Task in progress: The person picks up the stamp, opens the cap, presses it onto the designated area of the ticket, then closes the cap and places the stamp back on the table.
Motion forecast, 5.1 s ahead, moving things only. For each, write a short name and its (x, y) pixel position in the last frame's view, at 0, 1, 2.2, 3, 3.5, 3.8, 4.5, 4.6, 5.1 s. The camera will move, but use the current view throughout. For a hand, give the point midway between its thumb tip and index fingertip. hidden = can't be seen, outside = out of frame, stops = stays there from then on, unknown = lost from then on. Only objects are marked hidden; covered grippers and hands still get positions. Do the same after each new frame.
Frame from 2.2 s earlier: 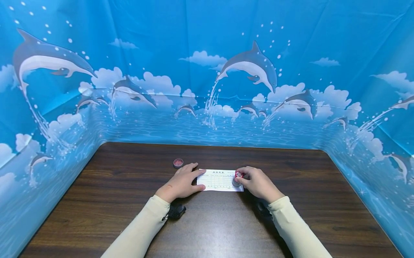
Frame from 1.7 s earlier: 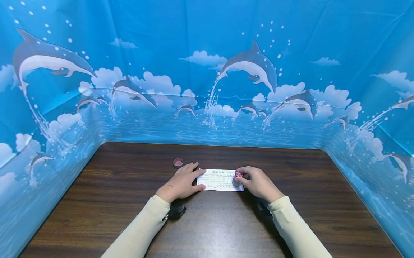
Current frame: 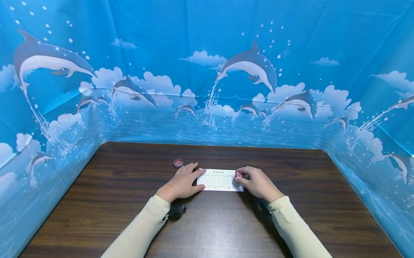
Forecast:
red and grey stamp: (237, 178) (237, 179) (237, 179) (237, 179) (238, 175) (240, 173) (237, 163) stops
right hand: (231, 177) (231, 178) (231, 178) (231, 177) (234, 172) (235, 170) (237, 166) stops

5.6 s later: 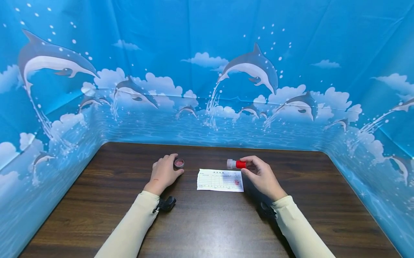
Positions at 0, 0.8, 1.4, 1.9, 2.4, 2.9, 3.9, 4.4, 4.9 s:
red and grey stamp: (237, 164) (234, 167) (233, 168) (233, 168) (231, 169) (229, 168) (224, 170) stops
grey round stamp cap: (179, 163) (180, 164) (185, 157) (189, 160) (196, 163) (202, 168) (210, 170) stops
left hand: (175, 162) (176, 164) (181, 157) (188, 158) (193, 164) (200, 169) (207, 173) stops
right hand: (236, 166) (234, 170) (233, 170) (232, 170) (231, 170) (229, 171) (223, 173) stops

